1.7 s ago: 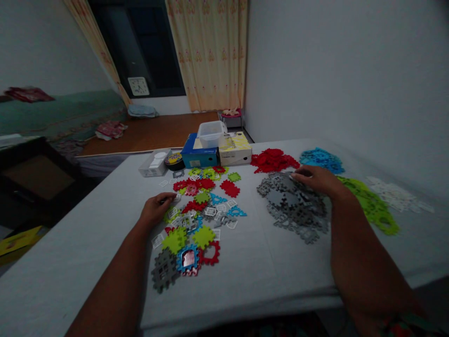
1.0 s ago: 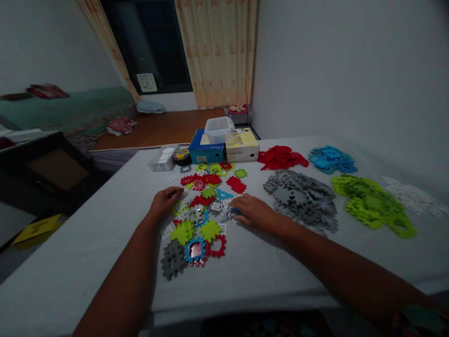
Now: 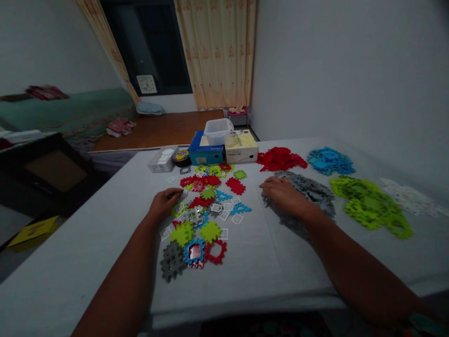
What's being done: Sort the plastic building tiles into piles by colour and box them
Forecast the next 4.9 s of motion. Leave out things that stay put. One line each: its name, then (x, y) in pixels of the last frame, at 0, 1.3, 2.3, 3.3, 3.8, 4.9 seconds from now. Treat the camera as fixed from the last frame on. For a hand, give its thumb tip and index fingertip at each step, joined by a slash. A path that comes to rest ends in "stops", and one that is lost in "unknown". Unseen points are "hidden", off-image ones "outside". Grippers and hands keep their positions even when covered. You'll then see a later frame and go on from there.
grey lattice tile: (173, 263) (225, 194) hidden hidden hidden hidden
grey frame tile: hidden hidden hidden (213, 205) (233, 202) hidden
right hand: (271, 196)/(262, 198) (232, 190)/(227, 189) (269, 178)/(264, 174) (212, 212)/(212, 208) (233, 193)/(231, 191) (297, 170)/(296, 172)

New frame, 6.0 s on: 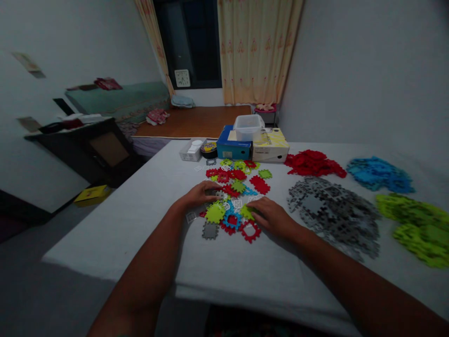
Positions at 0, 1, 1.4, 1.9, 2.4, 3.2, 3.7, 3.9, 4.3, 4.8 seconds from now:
glossy grey tile: (220, 197) (218, 195) (217, 191) (247, 200) (298, 200) hidden hidden hidden hidden hidden
solid grey square tile: (210, 229) (210, 229) (210, 229) (210, 229) (210, 229) (217, 238) (220, 237) (225, 231) (252, 202) (301, 187)
left hand: (220, 198)/(223, 190) (214, 201)/(218, 191) (215, 191)/(212, 185) (237, 202)/(238, 198) (216, 183)/(215, 182) (216, 185)/(217, 183) stops
right hand: (253, 214)/(246, 208) (252, 215)/(245, 212) (251, 213)/(245, 209) (258, 203)/(254, 195) (304, 206)/(296, 201) (226, 246)/(218, 244) (222, 253)/(223, 240) (228, 233)/(228, 231) (258, 197)/(253, 196) (310, 185)/(306, 186)

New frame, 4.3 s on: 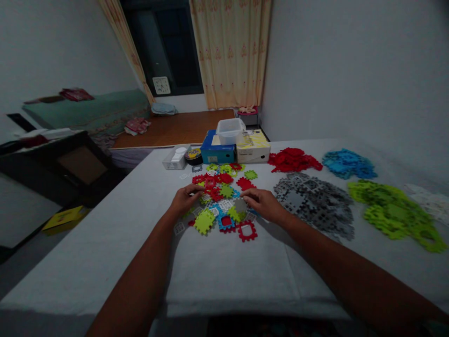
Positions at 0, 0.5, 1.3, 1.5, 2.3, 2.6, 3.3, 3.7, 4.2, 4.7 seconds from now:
solid grey square tile: (240, 205) (283, 184) hidden hidden hidden hidden hidden hidden hidden hidden
solid green square tile: (237, 214) (237, 214) (234, 213) (236, 204) (253, 193) (370, 176) hidden hidden hidden hidden
red toothed tile: (224, 179) (224, 179) (224, 179) (224, 179) (224, 179) (224, 179) (224, 179) (224, 179) (227, 176) (232, 193)
left hand: (203, 193)/(204, 192) (204, 194)/(205, 192) (214, 203)/(216, 200) (211, 199)/(214, 196) (209, 198)/(210, 195) (208, 197)/(208, 193) (210, 200)/(212, 194) (206, 195)/(209, 196) (203, 192)/(206, 195) (202, 192)/(205, 195)
right hand: (245, 199)/(240, 198) (291, 181)/(288, 182) (235, 222)/(234, 214) (241, 212)/(233, 204) (251, 196)/(239, 189) (370, 172)/(364, 165) (345, 172)/(337, 169) (238, 185)/(233, 183) (234, 182)/(228, 178) (227, 182)/(225, 180)

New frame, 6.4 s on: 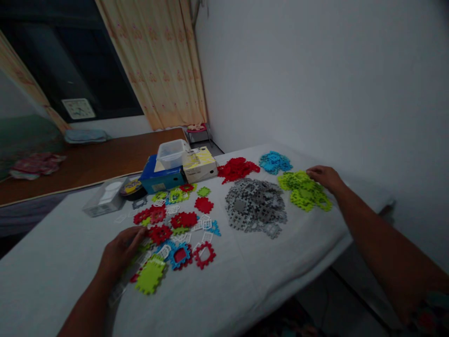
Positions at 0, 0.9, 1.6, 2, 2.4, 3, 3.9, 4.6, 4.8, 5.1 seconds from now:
red toothed tile: (184, 220) (180, 225) (229, 166) (230, 168) hidden hidden hidden hidden hidden hidden
small red frame tile: (187, 188) (187, 188) (187, 188) (187, 188) (187, 188) (187, 188) (183, 191) (236, 162) hidden hidden
right hand: (309, 172)/(309, 173) (187, 232)/(184, 223) (229, 160)/(231, 161) (232, 164)/(233, 163) (229, 160)/(229, 159) (209, 164)/(210, 165) (184, 195)/(186, 196) (229, 162)/(229, 158) (220, 170)/(219, 166) (189, 226)/(182, 223)

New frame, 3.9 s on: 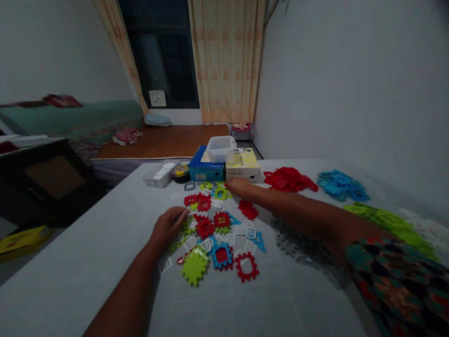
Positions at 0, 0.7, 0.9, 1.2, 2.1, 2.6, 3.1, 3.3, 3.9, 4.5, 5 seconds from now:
small red frame tile: (229, 186) (293, 172) hidden hidden hidden hidden hidden hidden hidden hidden hidden
red lattice tile: (222, 219) (222, 219) (222, 219) (222, 220) (283, 169) hidden hidden hidden hidden hidden hidden
solid red square tile: (250, 212) (250, 212) (250, 212) (250, 212) (250, 212) (250, 212) (245, 206) (266, 178) hidden hidden hidden
right hand: (229, 191)/(229, 192) (285, 170)/(285, 165) (273, 176)/(272, 171) (232, 225)/(225, 218) (283, 170)/(283, 166) (262, 181)/(263, 181) (249, 216)/(241, 202) (265, 185)/(260, 177) (283, 165)/(282, 162) (248, 196)/(241, 193) (248, 211)/(242, 203)

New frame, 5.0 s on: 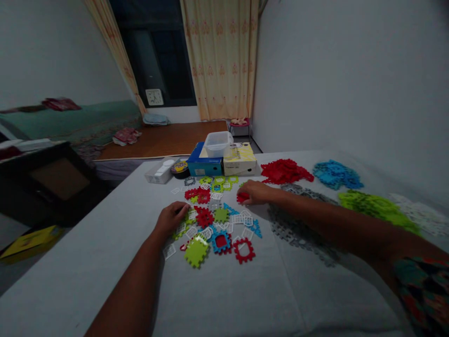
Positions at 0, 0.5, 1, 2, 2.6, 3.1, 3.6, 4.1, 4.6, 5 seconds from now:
small red square tile: (242, 197) (288, 155) hidden hidden hidden hidden hidden hidden hidden hidden
lime green square tile: (222, 215) (222, 215) (222, 215) (279, 162) (326, 159) (385, 198) hidden hidden hidden hidden
blue square frame tile: (221, 241) (221, 241) (221, 241) (221, 241) (221, 241) (221, 241) (221, 241) (221, 241) (253, 218) (331, 166)
right hand: (245, 202)/(240, 194) (284, 159)/(285, 156) (249, 185)/(244, 183) (279, 166)/(276, 157) (328, 162)/(329, 160) (385, 204)/(383, 198) (323, 203)/(313, 197) (223, 256)/(215, 239) (254, 227)/(247, 212) (329, 170)/(332, 163)

